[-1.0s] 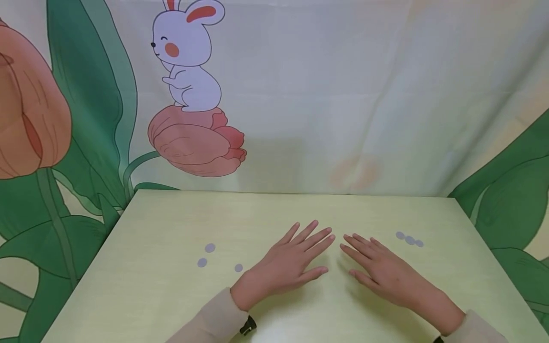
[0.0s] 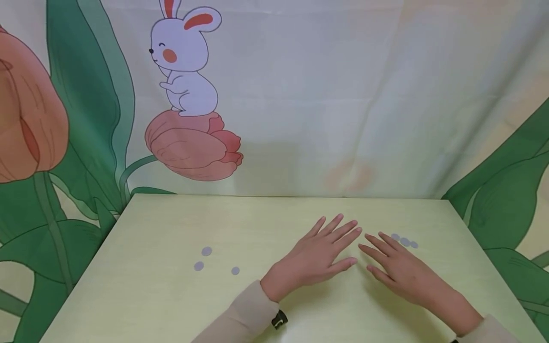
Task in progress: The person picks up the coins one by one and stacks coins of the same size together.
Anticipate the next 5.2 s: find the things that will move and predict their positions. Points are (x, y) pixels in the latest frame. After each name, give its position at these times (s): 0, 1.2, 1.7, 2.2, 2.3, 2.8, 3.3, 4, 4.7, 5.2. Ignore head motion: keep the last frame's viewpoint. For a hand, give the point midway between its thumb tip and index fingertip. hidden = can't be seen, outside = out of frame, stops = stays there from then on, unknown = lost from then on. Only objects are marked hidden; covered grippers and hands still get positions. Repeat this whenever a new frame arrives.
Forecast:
left hand: (342, 236) (359, 241) (363, 240) (366, 246) (367, 245) (374, 241) (380, 239) stops
right hand: (348, 247) (375, 244) (385, 242) (396, 240) (395, 239) (391, 237) (391, 235) (389, 237) (386, 238) (384, 240)

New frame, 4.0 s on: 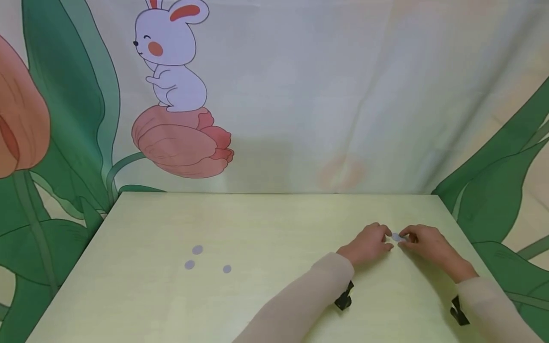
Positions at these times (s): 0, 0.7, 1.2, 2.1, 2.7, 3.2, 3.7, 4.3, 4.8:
large silver coin: (396, 237) (393, 239) (391, 240) (387, 241) (387, 244) (377, 248) (370, 249) stops
left hand: (372, 233) (371, 232) (370, 234) (366, 233) (367, 235) (358, 242) (352, 240) stops
right hand: (380, 233) (378, 234) (376, 236) (372, 236) (371, 237) (361, 242) (355, 241) stops

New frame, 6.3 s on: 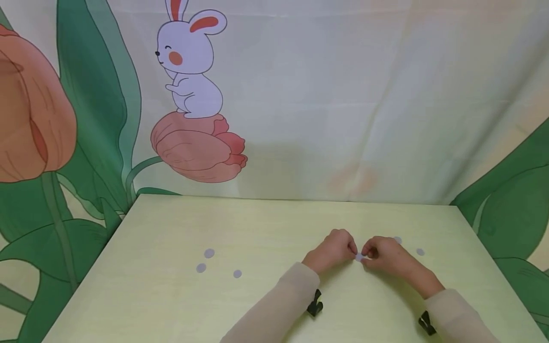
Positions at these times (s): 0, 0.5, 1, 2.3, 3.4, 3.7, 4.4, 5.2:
large silver coin: (359, 257) (355, 256) (348, 255) (337, 255) (326, 253) (320, 251) (313, 251) (309, 251)
left hand: (340, 247) (337, 247) (331, 246) (321, 245) (310, 245) (306, 243) (300, 244) (296, 244)
right hand: (348, 249) (344, 248) (338, 247) (328, 246) (317, 244) (312, 243) (306, 243) (302, 243)

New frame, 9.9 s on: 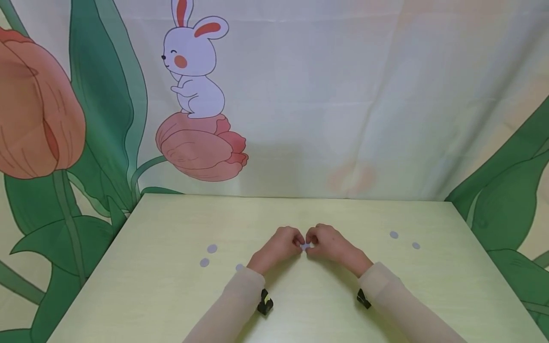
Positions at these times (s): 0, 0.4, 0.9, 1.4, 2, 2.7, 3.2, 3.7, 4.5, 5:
left hand: (293, 239) (292, 240) (279, 236) (252, 226) (228, 224) (216, 227) (213, 232) (213, 238) stops

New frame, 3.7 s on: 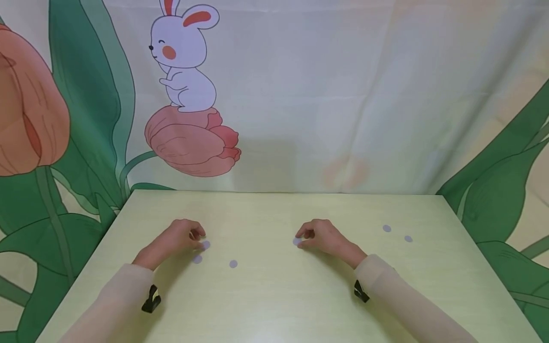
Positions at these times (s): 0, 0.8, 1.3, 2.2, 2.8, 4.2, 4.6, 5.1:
large silver coin: (205, 245) (205, 245) (206, 244) (207, 243) (214, 236) (234, 235) (240, 235) (248, 233)
left hand: (207, 235) (208, 238) (208, 238) (209, 238) (214, 230) (233, 228) (238, 230) (246, 227)

